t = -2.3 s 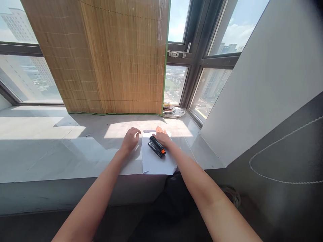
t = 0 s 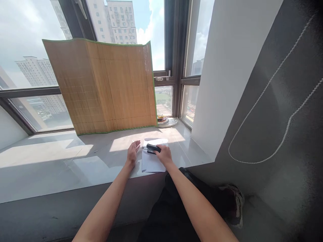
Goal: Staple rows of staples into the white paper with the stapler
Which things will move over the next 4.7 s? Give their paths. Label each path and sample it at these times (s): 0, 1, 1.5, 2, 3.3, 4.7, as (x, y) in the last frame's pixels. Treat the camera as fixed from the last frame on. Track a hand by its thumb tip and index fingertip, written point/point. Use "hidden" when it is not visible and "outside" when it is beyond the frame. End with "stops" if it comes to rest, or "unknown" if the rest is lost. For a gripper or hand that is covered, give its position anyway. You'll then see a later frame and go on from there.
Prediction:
left hand: (136, 142)/(139, 142) (142, 147)/(143, 147) (145, 152)/(147, 152) (144, 153)/(144, 153) (133, 143)/(135, 141) (139, 148)/(141, 146)
right hand: (155, 151)/(154, 148) (147, 155)/(143, 156) (159, 153)/(158, 149) (157, 155)/(158, 152) (176, 143)/(174, 144) (176, 147)/(172, 145)

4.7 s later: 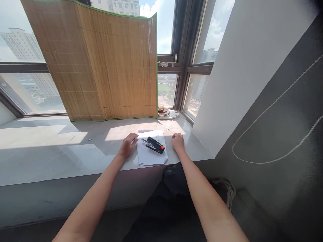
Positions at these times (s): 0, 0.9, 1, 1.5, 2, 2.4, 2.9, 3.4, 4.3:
black stapler with orange button: (155, 145) (151, 142) (151, 142) (149, 143) (149, 144) (152, 144) (153, 147) (157, 147) (170, 142)
left hand: (137, 139)/(139, 137) (138, 139)/(139, 139) (139, 139)/(140, 140) (141, 141)/(142, 142) (143, 143)/(144, 143) (144, 144)/(145, 144) (146, 147)/(147, 141) (146, 146)/(143, 145) (159, 155)/(164, 146)
right hand: (175, 141)/(172, 138) (152, 144)/(153, 142) (152, 144)/(152, 142) (151, 145)/(150, 143) (150, 145)/(150, 143) (153, 145)/(152, 142) (153, 149)/(148, 144) (157, 148)/(154, 142) (167, 141)/(164, 135)

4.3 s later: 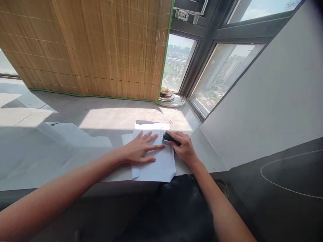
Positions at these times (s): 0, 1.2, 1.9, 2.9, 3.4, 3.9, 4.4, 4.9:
black stapler with orange button: (172, 139) (167, 138) (179, 137) (177, 142) (152, 143) stops
white paper: (153, 151) (153, 151) (153, 151) (153, 151) (173, 150) (120, 150) (147, 148) (152, 150)
left hand: (155, 159)/(164, 147) (157, 160)/(164, 146) (156, 158)/(161, 143) (136, 121)/(125, 131) (123, 112)/(114, 124) (96, 102)/(94, 119) (110, 107)/(104, 120) (139, 132)/(132, 136)
right hand: (169, 140)/(165, 131) (168, 139)/(161, 134) (179, 138)/(179, 129) (177, 145)/(178, 141) (166, 128)/(164, 123) (120, 124)/(122, 116) (144, 126)/(147, 118) (157, 123)/(156, 127)

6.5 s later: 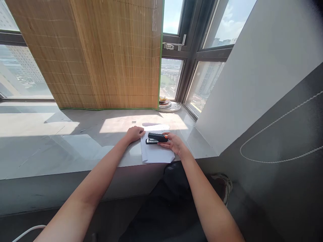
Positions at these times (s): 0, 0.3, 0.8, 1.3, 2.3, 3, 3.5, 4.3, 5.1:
black stapler with orange button: (157, 138) (157, 138) (157, 136) (151, 130) (155, 141) (157, 143) (157, 143) (152, 138) (156, 139)
small strip of staples: (134, 122) (134, 122) (134, 122) (134, 122) hidden hidden hidden (142, 124) hidden
small strip of staples: hidden hidden hidden hidden hidden (162, 115) (167, 118) (173, 122) (173, 122)
left hand: (144, 132)/(140, 136) (144, 132)/(139, 136) (144, 131)/(139, 134) (141, 122)/(144, 129) (138, 122)/(144, 119) (136, 119)/(137, 120) (137, 127)/(137, 127) (143, 127)/(142, 124) (149, 139)/(148, 137)
right hand: (166, 138)/(164, 134) (166, 137)/(163, 134) (158, 138)/(157, 134) (155, 134)/(147, 133) (153, 137)/(154, 133) (162, 121)/(162, 118) (172, 122)/(171, 123) (153, 141)/(153, 138) (157, 141)/(156, 138)

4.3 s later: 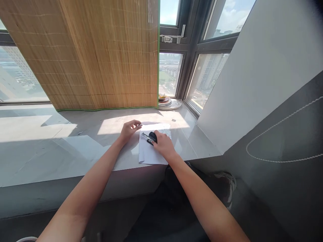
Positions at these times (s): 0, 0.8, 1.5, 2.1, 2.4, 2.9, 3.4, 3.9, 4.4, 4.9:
black stapler with orange button: (152, 138) (156, 140) (157, 138) (154, 140) (155, 141) (170, 136) (179, 134) (168, 131) (163, 130) (163, 131)
left hand: (142, 127)/(141, 124) (148, 140)/(148, 138) (149, 138)/(149, 138) (151, 140)/(149, 135) (151, 141)/(150, 136) (153, 141)/(155, 137) (156, 147)/(163, 141) (156, 150)/(167, 143) stops
right hand: (153, 142)/(153, 138) (158, 141)/(156, 138) (158, 140)/(156, 135) (150, 141)/(148, 137) (151, 142)/(149, 139) (167, 137)/(164, 132) (176, 137)/(173, 133) (172, 134)/(166, 130) (169, 135)/(163, 130) (170, 136)/(162, 131)

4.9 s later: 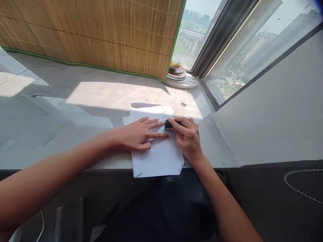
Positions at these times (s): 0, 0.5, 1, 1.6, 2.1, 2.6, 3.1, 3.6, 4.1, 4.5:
black stapler with orange button: (174, 125) (177, 129) (216, 127) (180, 130) (101, 135) (101, 135) (101, 135) (101, 135) (149, 137) (148, 136)
white paper: (155, 139) (155, 139) (155, 139) (155, 139) (183, 137) (129, 135) (119, 139) (149, 135) (150, 138) (150, 138)
left hand: (153, 145)/(167, 137) (149, 141)/(167, 137) (148, 138)/(165, 133) (117, 96)/(118, 100) (111, 94)/(102, 98) (46, 77)/(64, 96) (48, 79)/(63, 97) (125, 105)/(128, 105) (121, 103)/(124, 97) (121, 112)/(129, 107)
right hand: (176, 127)/(166, 118) (175, 129)/(163, 121) (197, 124)/(193, 109) (168, 126)/(160, 113) (181, 108)/(177, 102) (129, 104)/(129, 97) (119, 106)/(123, 94) (154, 103)/(155, 93) (148, 130)/(148, 118) (151, 127)/(147, 119)

